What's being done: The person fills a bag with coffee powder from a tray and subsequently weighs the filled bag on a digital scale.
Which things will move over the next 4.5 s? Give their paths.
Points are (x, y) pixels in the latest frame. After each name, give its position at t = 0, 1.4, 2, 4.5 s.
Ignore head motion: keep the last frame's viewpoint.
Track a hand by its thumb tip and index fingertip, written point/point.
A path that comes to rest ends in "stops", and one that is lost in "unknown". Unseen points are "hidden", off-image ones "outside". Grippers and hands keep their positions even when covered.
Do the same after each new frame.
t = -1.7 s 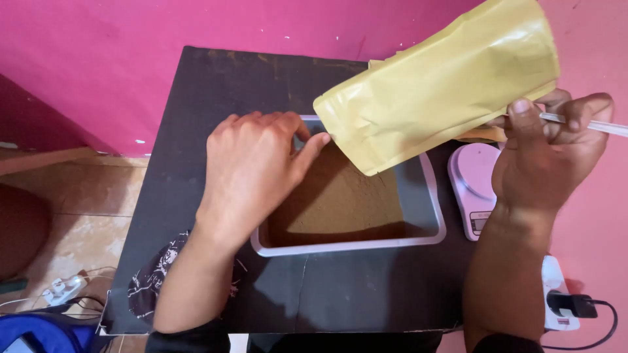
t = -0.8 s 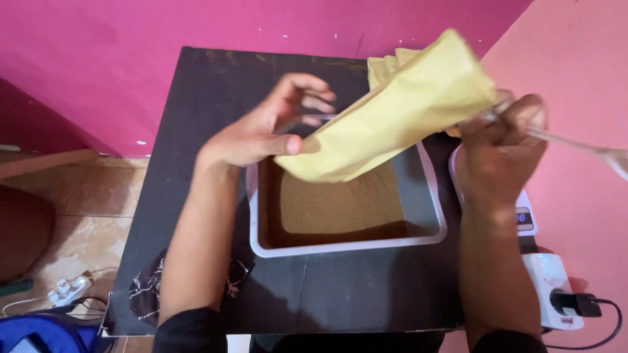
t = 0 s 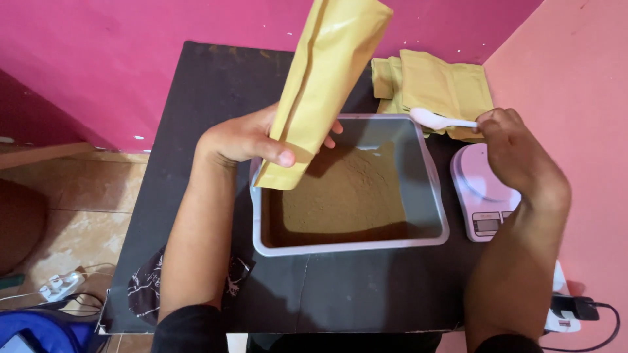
yellow foil-lined pouch: (322, 86) (317, 78) (313, 82) (617, 299)
white plastic spoon: (446, 122) (370, 135) (361, 163) hidden
left hand: (292, 163)/(335, 124) (304, 150)/(361, 108) (298, 148)/(354, 106) outside
right hand: (491, 120)/(475, 132) (419, 145)/(403, 128) (419, 162)/(383, 151) (529, 230)/(528, 230)

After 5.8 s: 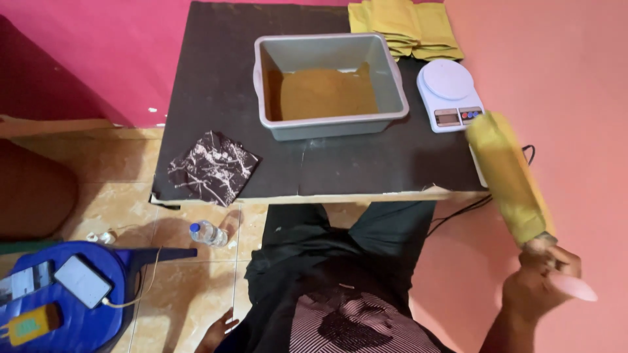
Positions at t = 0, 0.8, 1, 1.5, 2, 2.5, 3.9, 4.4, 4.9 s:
yellow foil-lined pouch: (508, 178) (416, 75) (360, 57) outside (258, 1) (264, 12) (247, 11) stops
white plastic spoon: (559, 278) (471, 144) (452, 102) (375, 51) (345, 73) (336, 66) (341, 77) (343, 78) (353, 64)
right hand: (540, 247)/(537, 255) (446, 120)/(448, 129) (405, 90)/(408, 95) (371, 62)/(368, 54) (358, 74)/(365, 72) (345, 63)/(349, 62) (347, 75)/(356, 75) (348, 77)/(357, 76) (359, 62)/(371, 62)

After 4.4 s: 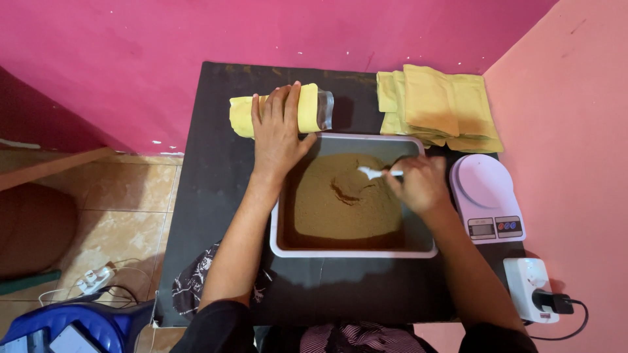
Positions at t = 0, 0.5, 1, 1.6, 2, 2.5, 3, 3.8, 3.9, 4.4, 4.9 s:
white plastic spoon: (380, 174) (392, 160) (365, 196) (372, 173) (369, 183) (365, 184) (374, 174) (375, 166) (379, 162) (373, 166) (379, 171)
right hand: (386, 174)/(395, 173) (399, 160)/(413, 161) (379, 194)/(387, 192) (386, 176)/(398, 172) (380, 182)/(386, 181) (378, 185)/(382, 183) (389, 181)/(390, 171) (397, 155)/(395, 145) (401, 153)/(399, 144) (384, 167)/(381, 157) (388, 175)/(381, 167)

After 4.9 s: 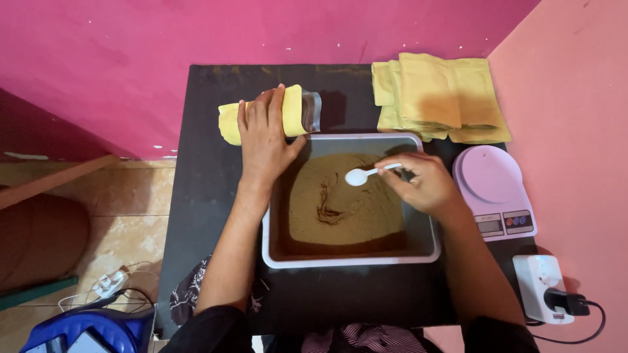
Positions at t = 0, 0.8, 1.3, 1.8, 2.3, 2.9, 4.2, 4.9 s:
white plastic spoon: (371, 173) (355, 189) (360, 180) (367, 163) (378, 158) (388, 159) (372, 167) (364, 174)
right hand: (381, 176)/(373, 169) (372, 191)/(358, 188) (378, 182)/(369, 176) (385, 164)/(381, 155) (400, 158)/(395, 148) (410, 158)/(406, 148) (390, 164)/(383, 157) (381, 170)/(372, 165)

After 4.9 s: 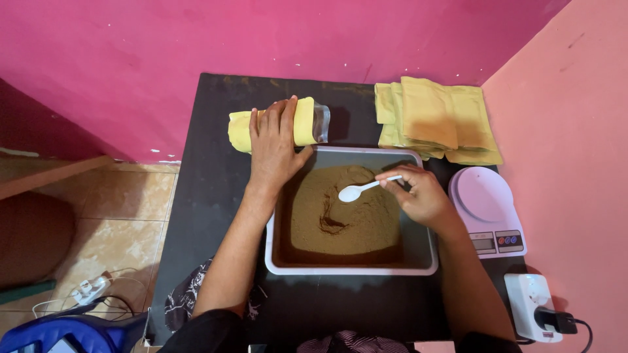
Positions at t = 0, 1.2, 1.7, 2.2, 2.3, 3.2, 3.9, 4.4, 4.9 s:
white plastic spoon: (367, 186) (358, 202) (360, 201) (353, 193) (366, 177) (376, 175) (379, 171) (384, 180) (382, 184)
right hand: (383, 184)/(375, 178) (379, 197)/(369, 192) (378, 195)/(369, 190) (376, 194)/(364, 187) (387, 183)/(377, 174) (395, 176)/(388, 168) (396, 173)/(387, 168) (394, 177)/(387, 171) (395, 181)/(386, 177)

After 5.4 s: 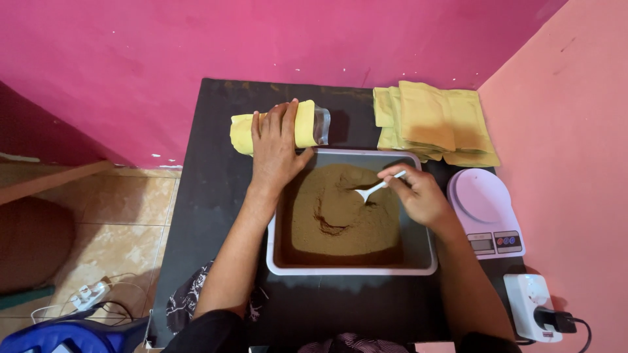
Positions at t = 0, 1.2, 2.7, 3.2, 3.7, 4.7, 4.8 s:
white plastic spoon: (376, 187) (378, 189) (373, 186) (371, 188) (373, 184) (376, 183) (394, 175)
right hand: (391, 181)/(382, 176) (390, 184)/(381, 180) (388, 182)/(377, 176) (387, 184)/(378, 181) (393, 182)/(384, 178) (393, 180)/(383, 176) (404, 175)/(396, 168)

